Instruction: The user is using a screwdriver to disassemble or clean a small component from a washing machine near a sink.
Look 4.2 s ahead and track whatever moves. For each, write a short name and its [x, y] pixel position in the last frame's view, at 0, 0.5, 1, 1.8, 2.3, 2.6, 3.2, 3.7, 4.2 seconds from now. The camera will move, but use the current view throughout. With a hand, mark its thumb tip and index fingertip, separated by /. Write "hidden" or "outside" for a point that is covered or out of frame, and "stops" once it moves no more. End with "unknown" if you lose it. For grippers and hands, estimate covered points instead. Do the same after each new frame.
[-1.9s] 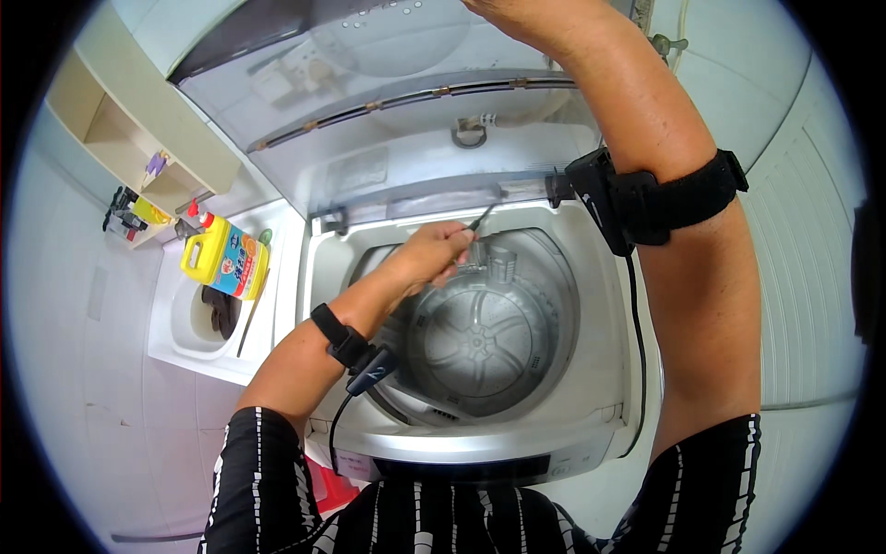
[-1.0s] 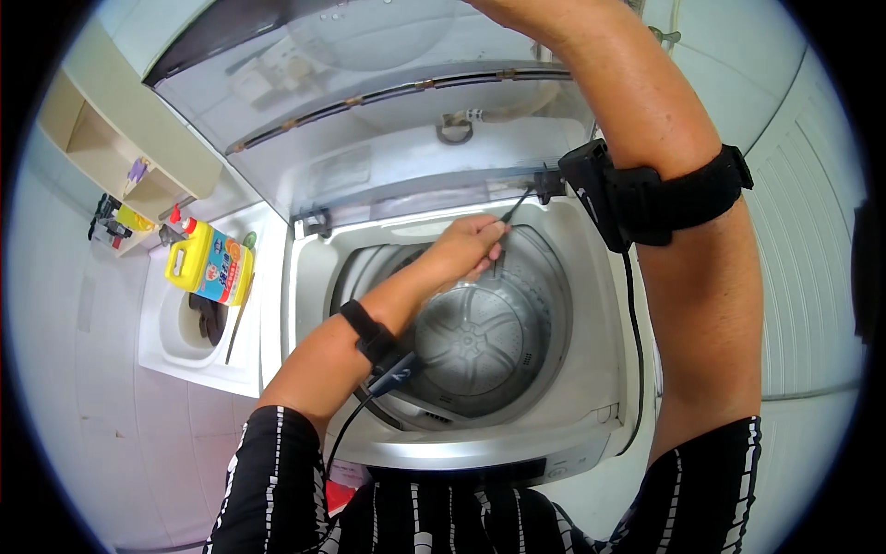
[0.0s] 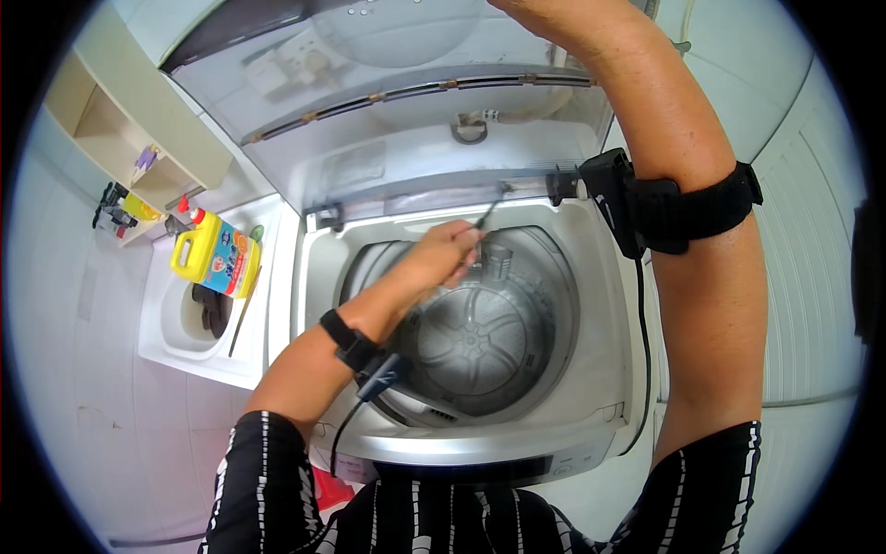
small dark cleaning brush: [486, 216] [464, 223] [451, 227] [386, 235] [411, 233] [370, 237] [374, 237] [381, 236] [396, 236]
left hand: [478, 229]/[486, 235] [463, 232]/[471, 239] [448, 237]/[457, 240] [383, 247]/[393, 251] [404, 244]/[415, 248] [374, 248]/[384, 251] [381, 248]/[390, 253] [382, 249]/[389, 251] [394, 245]/[401, 248]

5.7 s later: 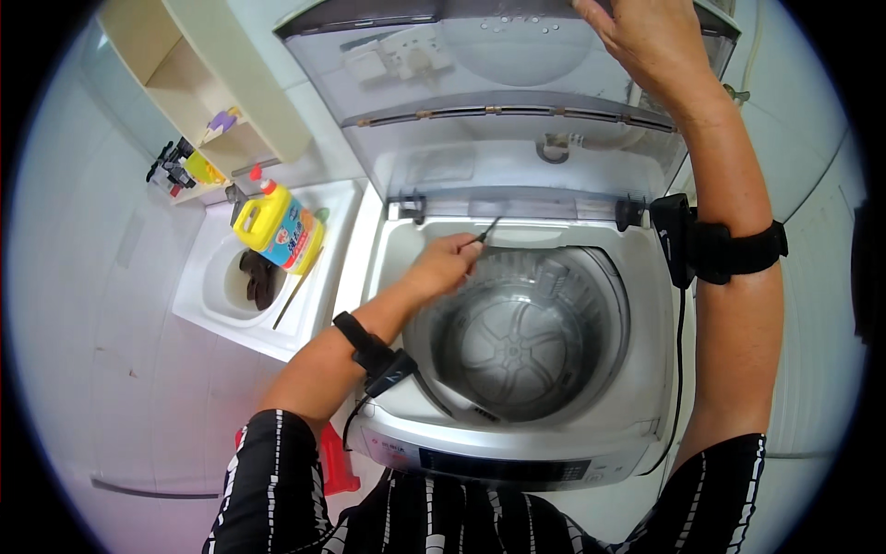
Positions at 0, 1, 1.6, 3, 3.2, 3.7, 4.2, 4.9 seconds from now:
small dark cleaning brush: [485, 234] [472, 239] [489, 249] [478, 252] [463, 247] [482, 240] [497, 240] [505, 244]
left hand: [479, 241]/[485, 241] [473, 245]/[480, 249] [483, 260]/[489, 263] [470, 267]/[478, 268] [462, 258]/[471, 261] [485, 252]/[493, 253] [496, 249]/[503, 251] [498, 256]/[506, 260]
right hand: outside outside outside outside outside outside outside [607, 9]/outside

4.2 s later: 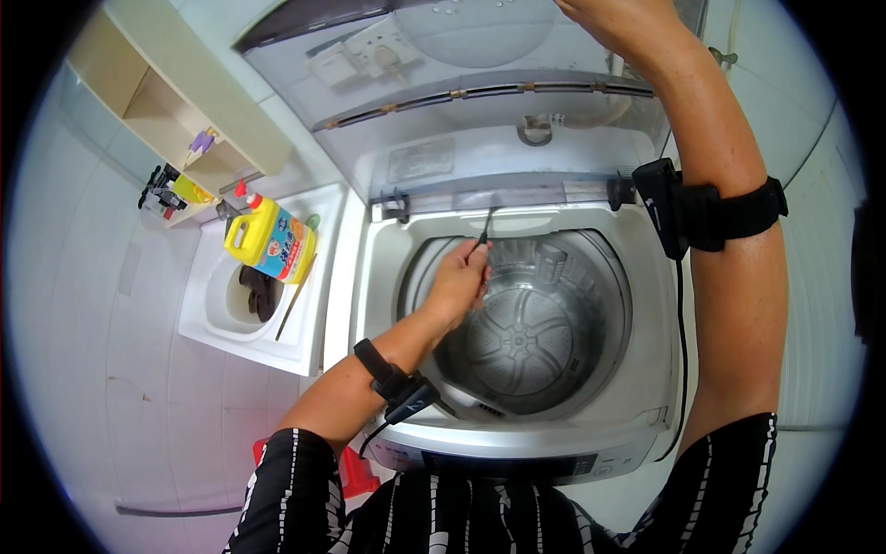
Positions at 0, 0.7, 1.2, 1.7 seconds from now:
right hand: outside outside [533, 202]/[548, 213] [509, 207]/[516, 218]

